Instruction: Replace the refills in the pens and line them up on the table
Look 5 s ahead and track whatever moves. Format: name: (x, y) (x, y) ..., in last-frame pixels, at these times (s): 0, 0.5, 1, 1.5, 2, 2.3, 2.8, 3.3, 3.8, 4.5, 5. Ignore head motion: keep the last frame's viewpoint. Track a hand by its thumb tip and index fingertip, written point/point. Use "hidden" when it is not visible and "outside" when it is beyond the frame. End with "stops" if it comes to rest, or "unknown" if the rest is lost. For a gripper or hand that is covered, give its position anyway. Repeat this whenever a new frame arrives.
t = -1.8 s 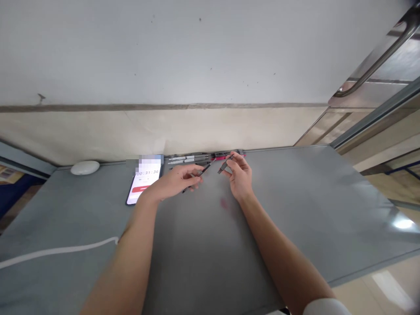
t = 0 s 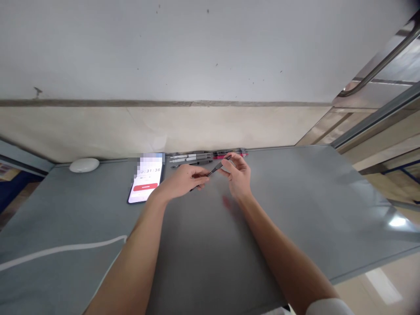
translucent pen barrel with clip: (220, 164) (218, 164) (222, 169) (223, 166) (223, 163) (223, 167) (220, 167) (219, 170) stops
left hand: (211, 179)/(213, 179) (211, 177)/(211, 180) (216, 181)/(214, 190) (216, 177)/(216, 180) (211, 176)/(215, 174) (214, 179)/(216, 182) (211, 180)/(213, 179) stops

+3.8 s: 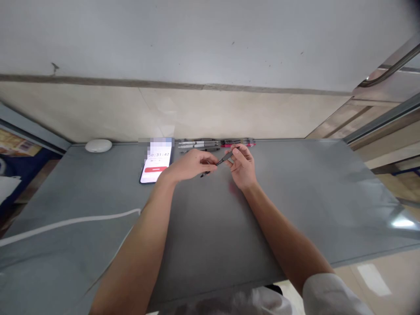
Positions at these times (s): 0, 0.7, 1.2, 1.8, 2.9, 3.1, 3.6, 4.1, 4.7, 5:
black pen with refill: (217, 163) (217, 165) (218, 165) (219, 166) (222, 169) (220, 166) (221, 165) (222, 166) (222, 163) (225, 168)
left hand: (218, 168)/(219, 169) (219, 169)/(219, 170) (219, 169)/(220, 167) (221, 168)/(220, 178) (224, 172)/(222, 181) (223, 170)/(223, 172) (222, 168)/(222, 171) (223, 170)/(221, 179) (223, 167)/(220, 174) (226, 171)/(225, 181)

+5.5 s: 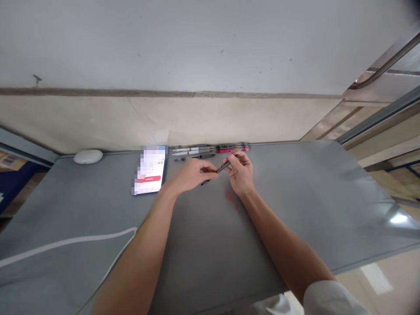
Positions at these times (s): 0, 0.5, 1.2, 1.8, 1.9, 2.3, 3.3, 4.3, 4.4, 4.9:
black pen with refill: (217, 171) (220, 176) (220, 173) (219, 172) (219, 172) (219, 174) (201, 155) (232, 163) stops
left hand: (219, 174)/(217, 178) (221, 180)/(222, 190) (220, 176)/(220, 186) (220, 175)/(218, 183) (220, 176)/(220, 186) (221, 178)/(218, 189) (208, 153)/(206, 155) (207, 175)/(207, 167) (208, 178)/(208, 168) (211, 182)/(206, 165)
right hand: (231, 157)/(235, 156) (235, 161)/(236, 160) (234, 159)/(236, 157) (233, 157)/(236, 156) (232, 159)/(235, 157) (234, 160)/(236, 159) (218, 170)/(217, 164) (252, 151)/(250, 151) (252, 155)/(250, 155) (261, 160)/(252, 167)

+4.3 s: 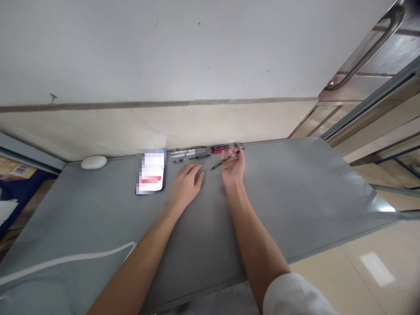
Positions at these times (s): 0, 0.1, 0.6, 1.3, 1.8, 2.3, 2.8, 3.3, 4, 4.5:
black pen with refill: (224, 161) (226, 163) (225, 164) (223, 164) (221, 163) (219, 163) stops
right hand: (241, 150)/(240, 149) (242, 153)/(240, 153) (250, 157)/(242, 164) (245, 157)/(240, 165) (245, 155)/(239, 164) (244, 154)/(237, 164) (246, 154)/(236, 165) (239, 154)/(235, 165) stops

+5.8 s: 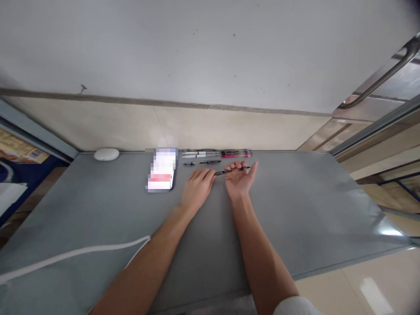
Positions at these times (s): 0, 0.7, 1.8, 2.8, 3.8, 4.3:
black pen with refill: (228, 171) (220, 176) (233, 153) (241, 158) stops
left hand: (214, 177)/(216, 174) (215, 179)/(219, 175) (217, 181)/(214, 170) (217, 182)/(215, 170) (210, 170)/(212, 162) (205, 167)/(209, 162)
right hand: (258, 161)/(243, 168) (228, 178)/(219, 175) (237, 158)/(229, 156) (223, 179)/(221, 171) stops

